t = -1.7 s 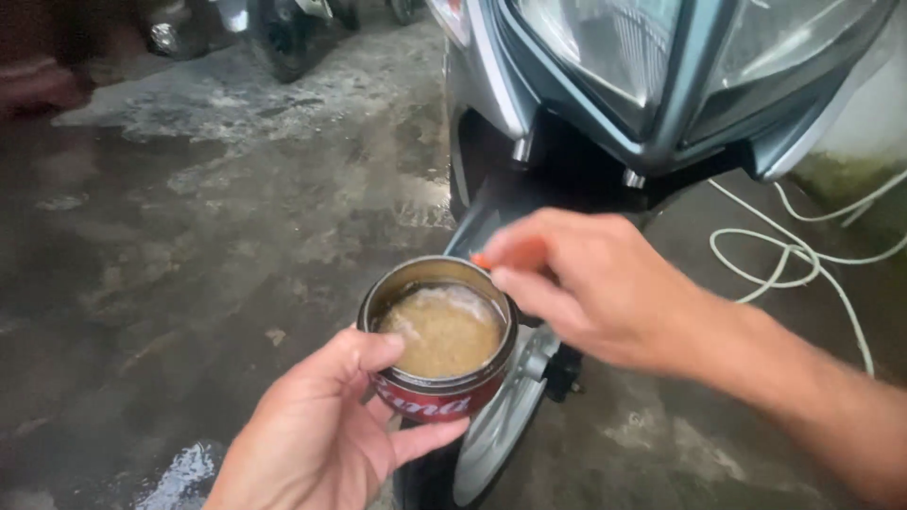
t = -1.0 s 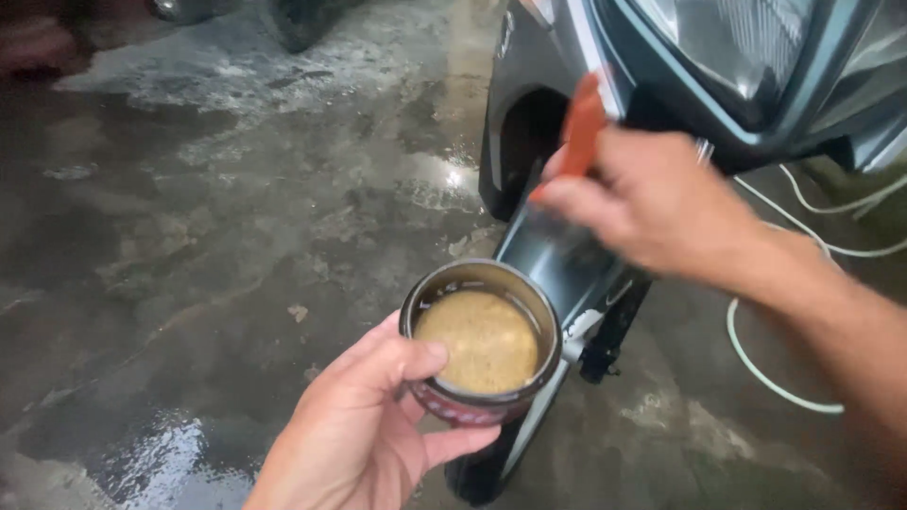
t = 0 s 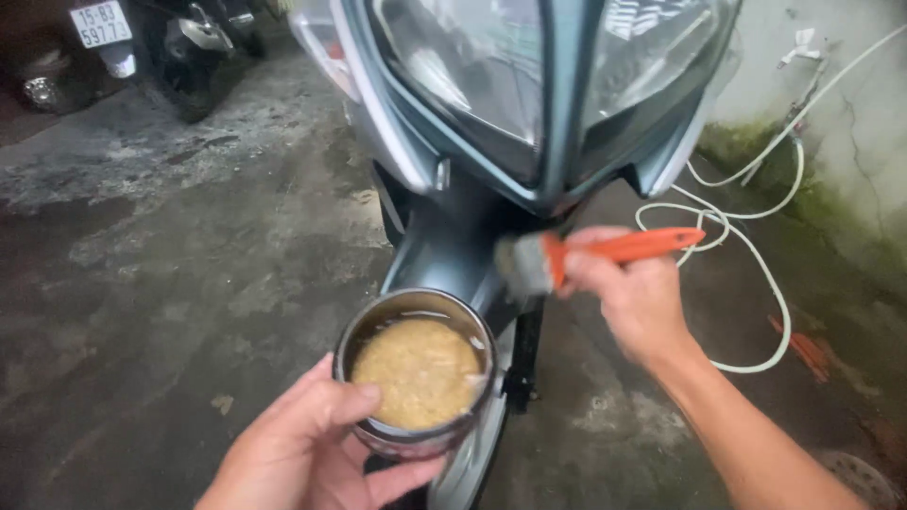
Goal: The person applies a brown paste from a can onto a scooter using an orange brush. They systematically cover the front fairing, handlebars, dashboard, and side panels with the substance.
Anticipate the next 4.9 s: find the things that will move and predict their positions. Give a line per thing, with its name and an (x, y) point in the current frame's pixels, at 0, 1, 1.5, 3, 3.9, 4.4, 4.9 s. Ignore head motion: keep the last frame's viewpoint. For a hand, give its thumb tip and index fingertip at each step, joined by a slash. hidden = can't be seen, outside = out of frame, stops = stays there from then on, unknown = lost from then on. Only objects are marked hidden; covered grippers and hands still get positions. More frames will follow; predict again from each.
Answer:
red Cana tin can: (417, 373) (376, 367) (276, 390) (360, 91) (260, 191) (494, 143) (558, 92)
orange-handled paintbrush: (598, 252) (571, 258) (365, 234) outside outside outside (844, 23)
left hand: (396, 354)/(405, 325) (341, 383)/(362, 352) (228, 433)/(281, 389) (277, 26)/(305, 52) (178, 135)/(185, 137) (435, 36)/(423, 52) outside/(556, 2)
right hand: (544, 276)/(535, 261) (554, 272)/(539, 260) (406, 272)/(399, 268) outside outside (754, 29)/(763, 24) (713, 76)/(724, 67)

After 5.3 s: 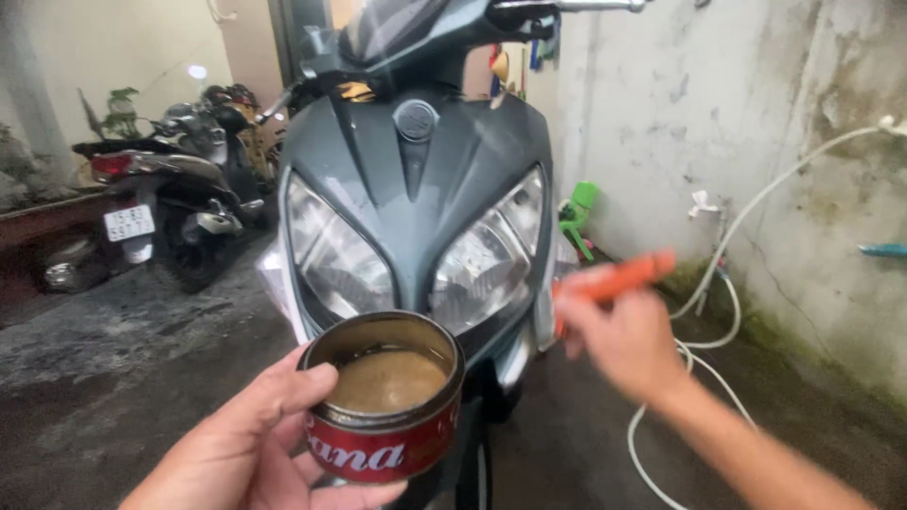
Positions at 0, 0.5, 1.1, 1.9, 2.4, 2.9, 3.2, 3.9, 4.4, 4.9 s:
red Cana tin can: (383, 397) (400, 349) (281, 275) (161, 319) (131, 364) (145, 364) (132, 370) (103, 433) (85, 407) (155, 317)
orange-handled paintbrush: (595, 288) (592, 162) (465, 96) (239, 108) (200, 214) (167, 238) (236, 226) (212, 282) (235, 91) (404, 81)
left hand: (372, 325)/(382, 323) (377, 274)/(390, 275) (228, 234)/(259, 249) (110, 289)/(127, 293) (57, 345)/(94, 328) (92, 339)/(125, 329) (76, 348)/(115, 336) (45, 417)/(84, 397) (4, 392)/(59, 372) (67, 283)/(110, 285)
right hand: (560, 290)/(570, 278) (547, 184)/(558, 171) (459, 104)/(469, 104) (236, 159)/(234, 140) (201, 216)/(207, 216) (166, 257)/(169, 264) (241, 243)/(255, 247) (227, 305)/(243, 300) (236, 149)/(256, 162) (401, 87)/(396, 93)

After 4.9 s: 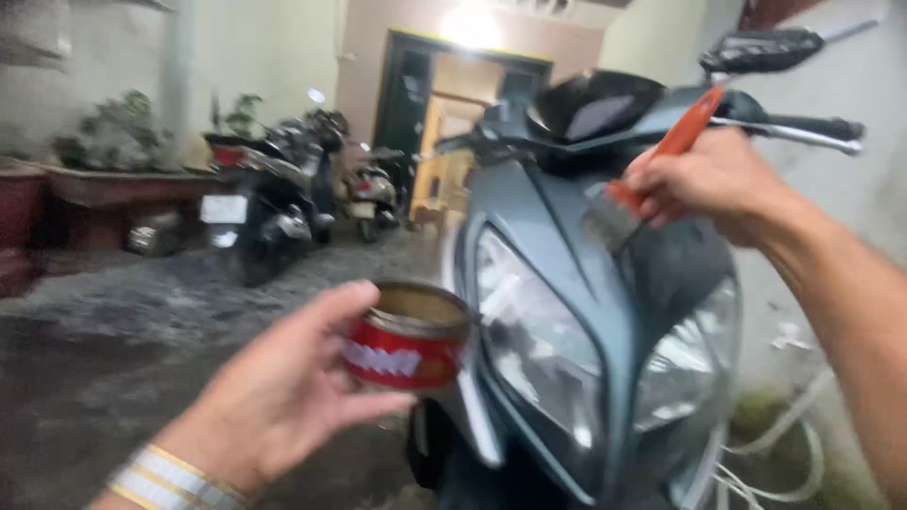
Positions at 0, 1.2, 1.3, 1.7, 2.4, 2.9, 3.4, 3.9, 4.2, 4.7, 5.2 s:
red Cana tin can: (405, 334) (614, 76) (628, 57) (648, 42) (548, 36) (501, 59) (533, 53) (580, 50) (613, 58) (697, 57) (745, 95)
orange-handled paintbrush: (651, 170) (673, 56) (700, 27) (766, 42) (568, 49) (490, 45) (527, 56) (626, 36) (733, 47) (767, 43) (815, 62)
left hand: (361, 284)/(364, 290) (610, 35)/(549, 82) (618, 24)/(573, 59) (643, 18)/(604, 44) (543, 10)/(502, 40) (494, 31)/(453, 68) (524, 26)/(489, 63) (573, 23)/(538, 62) (604, 28)/(563, 76) (689, 25)/(635, 79) (767, 67)/(675, 104)
right hand: (644, 174)/(637, 178) (673, 68)/(660, 69) (686, 40)/(675, 43) (754, 53)/(736, 67) (571, 48)/(567, 60) (489, 56)/(498, 55) (526, 53)/(531, 63) (630, 44)/(635, 56) (714, 55)/(703, 59) (759, 42)/(753, 44) (792, 71)/(785, 63)

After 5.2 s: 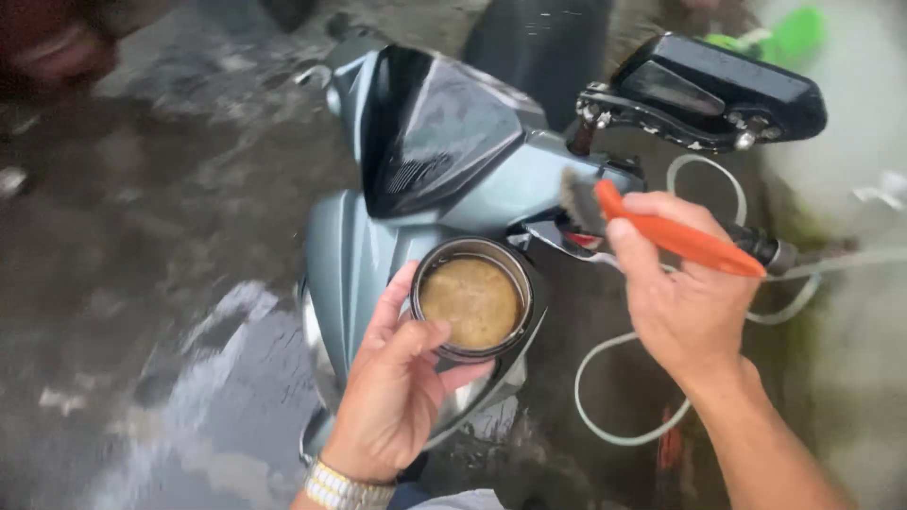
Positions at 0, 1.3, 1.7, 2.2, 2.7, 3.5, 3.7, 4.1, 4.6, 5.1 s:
red Cana tin can: (472, 299) (458, 183) (491, 107) (546, 59) outside outside (712, 30) (654, 56) (627, 64) (602, 88)
orange-handled paintbrush: (655, 229) (459, 26) outside outside outside outside outside (531, 9) (543, 4) outside
left hand: (447, 328)/(420, 262) (458, 202)/(413, 185) (500, 113)/(453, 137) (562, 60)/(533, 86) outside outside/(713, 7) (742, 4)/(675, 63) (689, 50)/(645, 87) (661, 61)/(624, 96) (635, 83)/(596, 117)
right hand: (609, 235)/(613, 215) (473, 65)/(469, 73) (483, 18)/(473, 22) (543, 3)/(539, 9) (516, 8)/outside outside outside/(506, 2) (533, 16)/(525, 22) (541, 12)/(538, 12) outside

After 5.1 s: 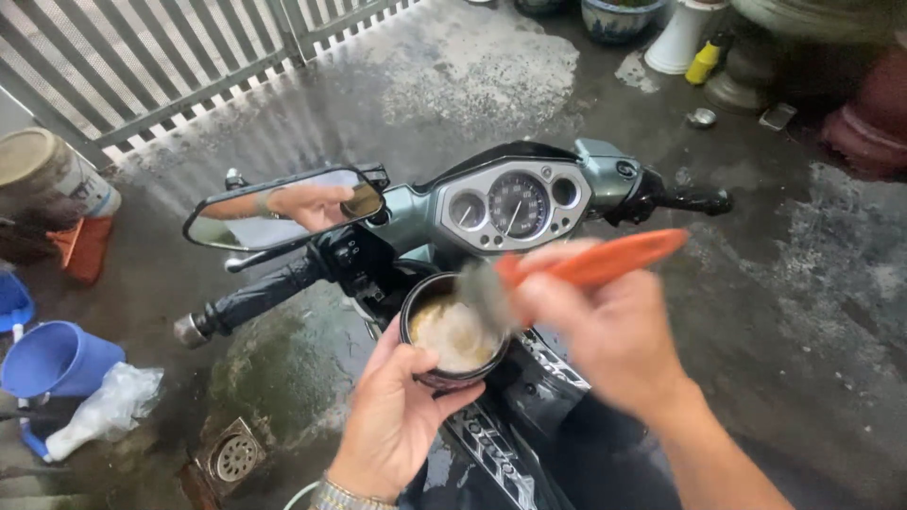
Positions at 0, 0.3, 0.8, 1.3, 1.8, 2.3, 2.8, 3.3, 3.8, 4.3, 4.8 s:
red Cana tin can: (453, 331) (449, 325) (451, 300) (431, 313) (444, 302) (424, 313) (395, 334) (355, 357) (370, 357) (388, 355) (381, 364)
orange-handled paintbrush: (567, 271) (531, 293) (640, 191) (665, 146) (704, 181) (605, 311) (525, 346) (468, 212) (529, 106) (630, 122) (622, 182)
left hand: (435, 360)/(427, 314) (438, 356)/(431, 312) (435, 338)/(434, 286) (415, 339)/(434, 300) (429, 328)/(448, 289) (412, 330)/(413, 284) (380, 367)/(376, 319) (338, 391)/(333, 348) (349, 392)/(342, 343) (385, 359)/(385, 312) (365, 404)/(365, 354)
right hand: (531, 287)/(515, 276) (507, 302)/(494, 291) (636, 186)/(633, 178) (665, 146)/(661, 139) (679, 183)/(674, 175) (576, 296)/(587, 287) (515, 327)/(525, 324) (430, 225)/(425, 208) (504, 138)/(494, 133) (570, 130)/(555, 122) (585, 205)/(576, 192)

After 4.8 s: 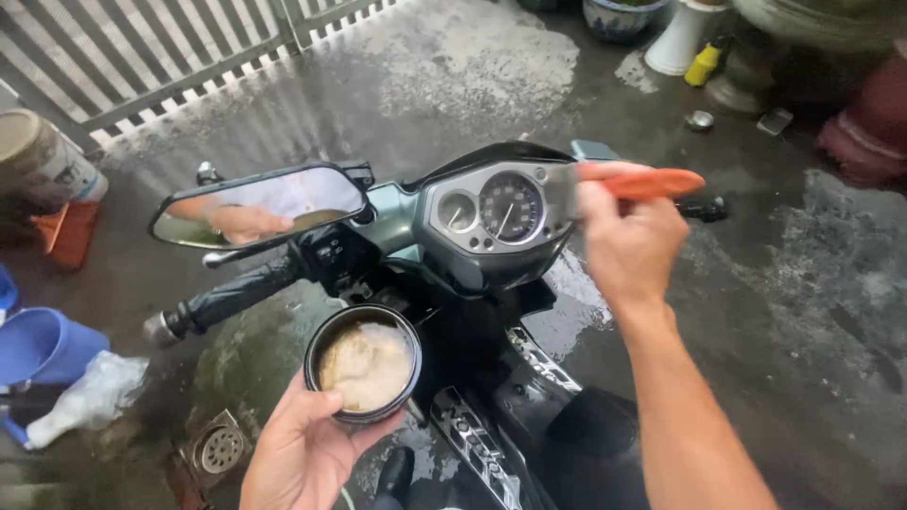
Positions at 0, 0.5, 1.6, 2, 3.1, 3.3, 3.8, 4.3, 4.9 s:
red Cana tin can: (363, 366) (367, 369) (390, 328) (368, 341) (393, 340) (415, 374) outside outside outside
orange-handled paintbrush: (621, 184) (606, 307) (580, 305) (482, 233) (508, 301) (525, 423) outside outside outside
left hand: (343, 409)/(347, 355) (337, 408)/(344, 347) (368, 358)/(372, 311) (341, 370)/(344, 325) (361, 360)/(382, 326) (384, 396)/(407, 358) outside/(507, 502) outside outside
right hand: (581, 207)/(572, 193) (555, 292)/(560, 283) (542, 290)/(548, 291) (457, 229)/(458, 216) (484, 289)/(499, 274) (497, 396)/(515, 380) outside outside outside

